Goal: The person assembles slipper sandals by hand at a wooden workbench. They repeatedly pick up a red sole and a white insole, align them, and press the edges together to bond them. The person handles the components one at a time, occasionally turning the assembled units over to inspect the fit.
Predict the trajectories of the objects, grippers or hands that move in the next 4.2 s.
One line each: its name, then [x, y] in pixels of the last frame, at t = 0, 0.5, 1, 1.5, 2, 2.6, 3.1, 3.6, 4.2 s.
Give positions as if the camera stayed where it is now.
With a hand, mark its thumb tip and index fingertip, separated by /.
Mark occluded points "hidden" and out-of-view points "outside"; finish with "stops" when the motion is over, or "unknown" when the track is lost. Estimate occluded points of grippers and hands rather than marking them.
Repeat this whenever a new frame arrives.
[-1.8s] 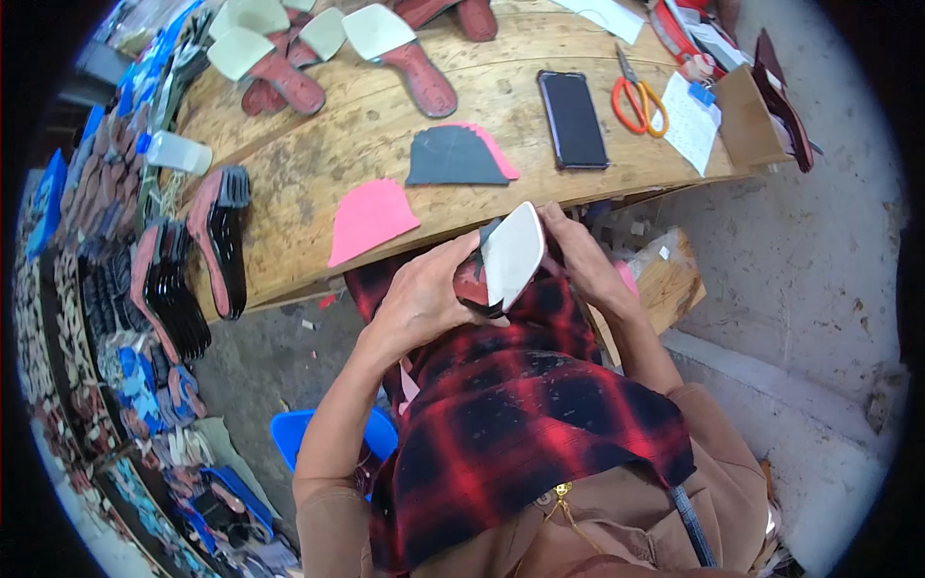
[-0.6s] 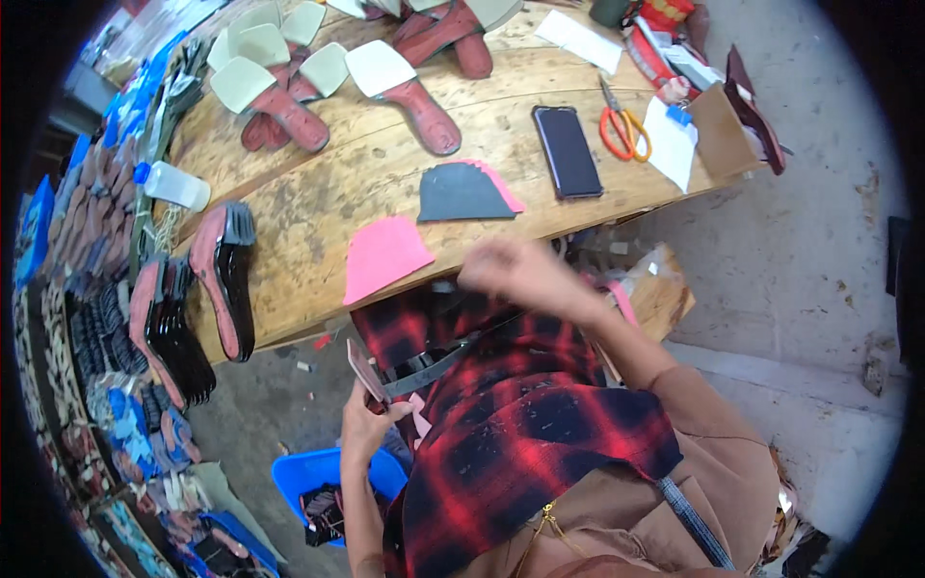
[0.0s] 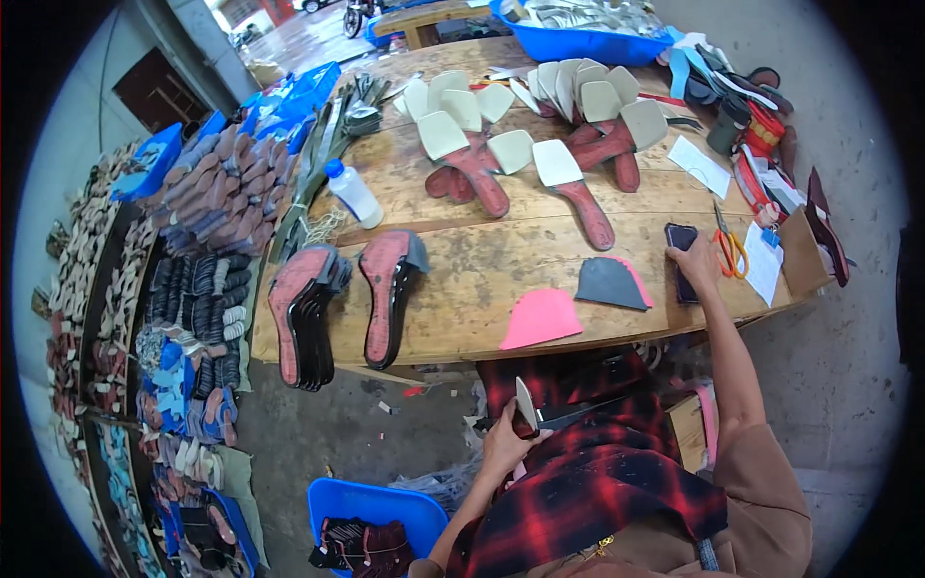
red sole with white toe pad: [526, 409] [522, 409] [520, 411] [518, 412] [516, 412] [508, 415] stops
glossy black edging strip: [567, 418] [564, 420] [561, 420] [556, 422] [554, 422] [551, 422] stops

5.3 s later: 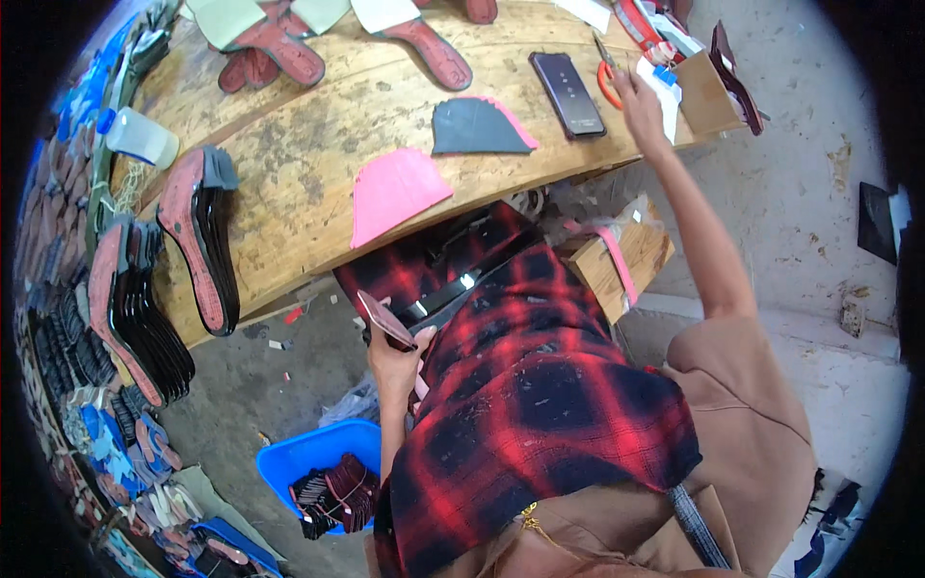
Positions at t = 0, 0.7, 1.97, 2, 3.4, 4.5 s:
red sole with white toe pad: [387, 322] [387, 299] [464, 213] [461, 214] [454, 120] [461, 174]
glossy black edging strip: [441, 312] [456, 306] [516, 264] [515, 265] [490, 165] [484, 173]
left hand: [433, 330]/[382, 301] [439, 319]/[382, 277] [431, 188]/[445, 193] [427, 189]/[442, 191] [455, 110]/[452, 115] [420, 159]/[445, 130]
right hand: [612, 74]/[615, 80] [615, 107]/[603, 91] [583, 97]/[585, 73] [580, 98]/[583, 72] [521, 201]/[526, 187] [507, 201]/[502, 221]

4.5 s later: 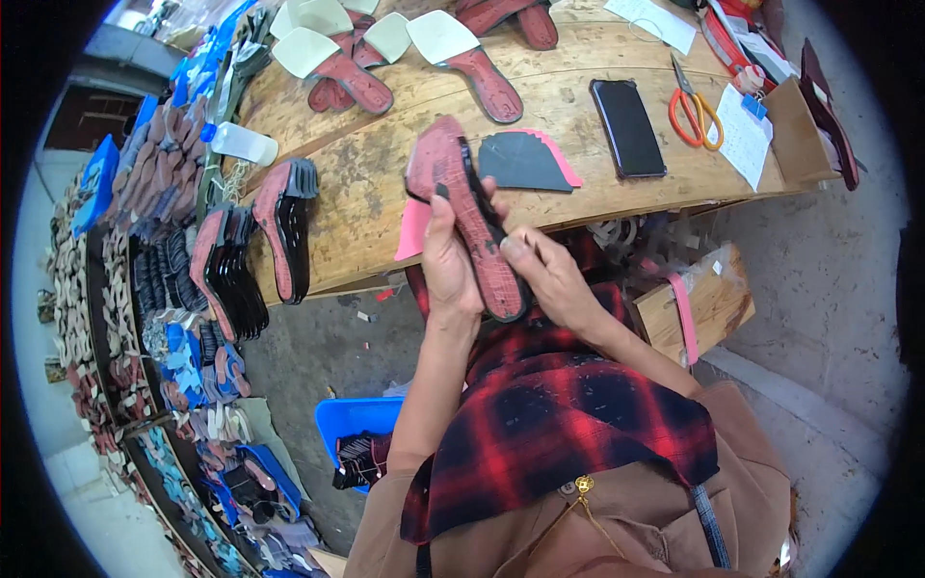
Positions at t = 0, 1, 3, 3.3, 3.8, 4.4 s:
red sole with white toe pad: [468, 217] [475, 226] [515, 279] [522, 292] [518, 283] [512, 281]
dark gray toe piece: [522, 162] [512, 162] [560, 298] [505, 241] [509, 252] [497, 258]
black thread snips: hidden [531, 158] [577, 248] [583, 239] [581, 241] [563, 242]
left hand: [429, 204]/[465, 173] [466, 228]/[487, 204] [520, 310]/[525, 293] [519, 317]/[525, 303] [514, 304]/[519, 292] [524, 316]/[498, 277]
right hand: [504, 246]/[509, 261] [524, 167]/[528, 153] [550, 232]/[535, 241] [555, 229]/[546, 244] [553, 229]/[547, 254] [538, 242]/[540, 259]

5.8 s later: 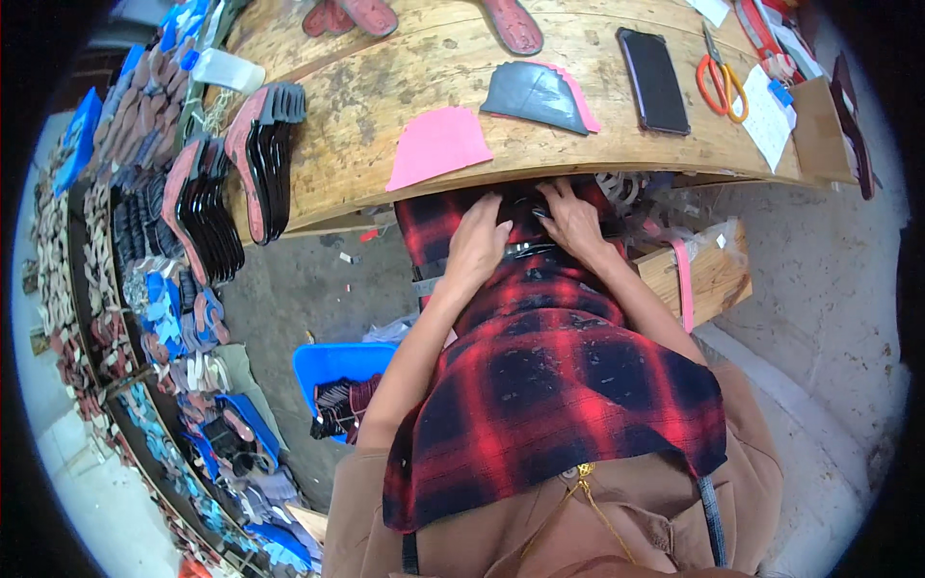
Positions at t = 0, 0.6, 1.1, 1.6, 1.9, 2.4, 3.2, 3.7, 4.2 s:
black thread snips: hidden hidden hidden hidden [573, 185] [604, 204] [670, 237] [686, 173] hidden
glossy black edging strip: hidden hidden hidden hidden [512, 201] [569, 211] [574, 176] [648, 167] hidden
left hand: [507, 223]/[499, 193] [544, 262]/[539, 242] [562, 256]/[572, 219] [529, 251]/[536, 213] [505, 210]/[500, 171] [570, 219]/[568, 201] [512, 106]/[517, 108] [602, 140]/[589, 117] [500, 13]/[466, 40]
right hand: [543, 216]/[544, 189] [651, 92]/[688, 78] [627, 74]/[668, 59] [619, 95]/[633, 65] [537, 215]/[526, 195] [572, 216]/[583, 235] [658, 223]/[652, 239] [660, 153]/[651, 150] [696, 84]/[698, 86]

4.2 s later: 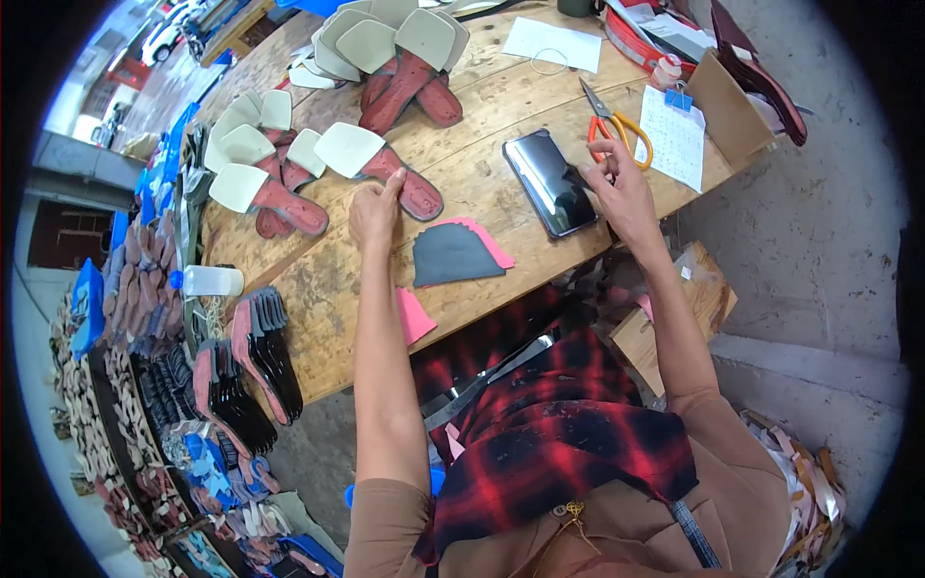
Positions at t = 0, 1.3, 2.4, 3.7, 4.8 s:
left hand: [402, 174]/[387, 207] [410, 175]/[398, 197] [380, 177]/[384, 196] stops
right hand: [584, 166]/[590, 161] [533, 173]/[570, 141] [530, 171]/[568, 143] stops

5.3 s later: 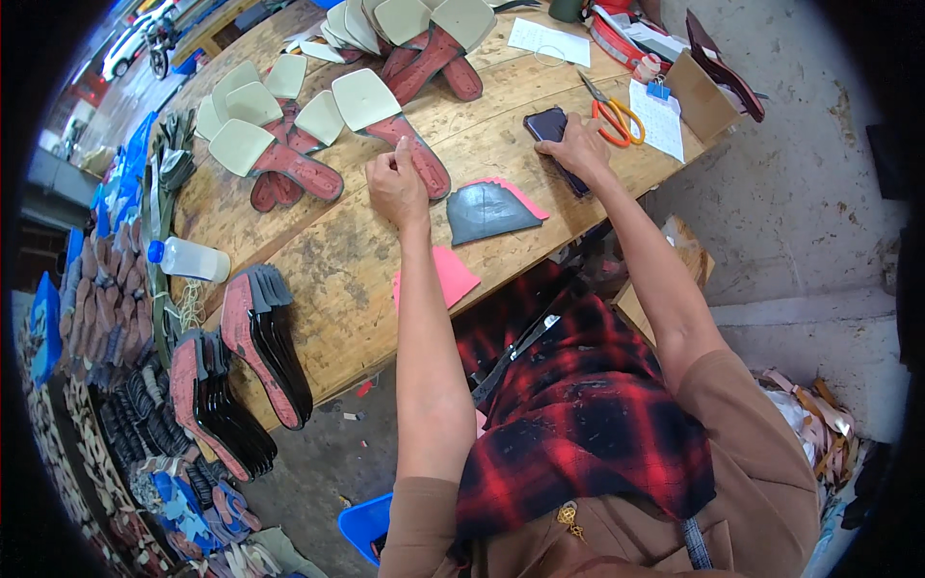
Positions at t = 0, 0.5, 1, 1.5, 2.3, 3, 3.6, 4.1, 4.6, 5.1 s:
red sole with white toe pad: [389, 127] [395, 126] [343, 126] [508, 223] [462, 280] [509, 278] [487, 287] [547, 277] stops
black thread snips: hidden hidden hidden [620, 192] [601, 229] [582, 263] [593, 240] [573, 224] [574, 229] [570, 232]
glossy black edging strip: hidden hidden [622, 221] [603, 233] [576, 262] [550, 288] [564, 254] [533, 233] [538, 239] [538, 242]
left hand: [405, 140]/[401, 163] [404, 144]/[398, 168] [358, 174]/[356, 163] [513, 258]/[492, 229] [433, 263]/[461, 261] [480, 265]/[496, 265] [470, 270]/[487, 273] [530, 270]/[543, 256] [545, 269]/[555, 262] [543, 271]/[550, 264]
right hand: [539, 147]/[573, 122] [566, 161]/[581, 152] [615, 184]/[588, 198] [596, 189]/[570, 187] [538, 298]/[550, 316] [556, 275]/[533, 262] [564, 251]/[557, 247] [547, 224]/[538, 224] [545, 224]/[549, 234] [542, 228]/[548, 242]

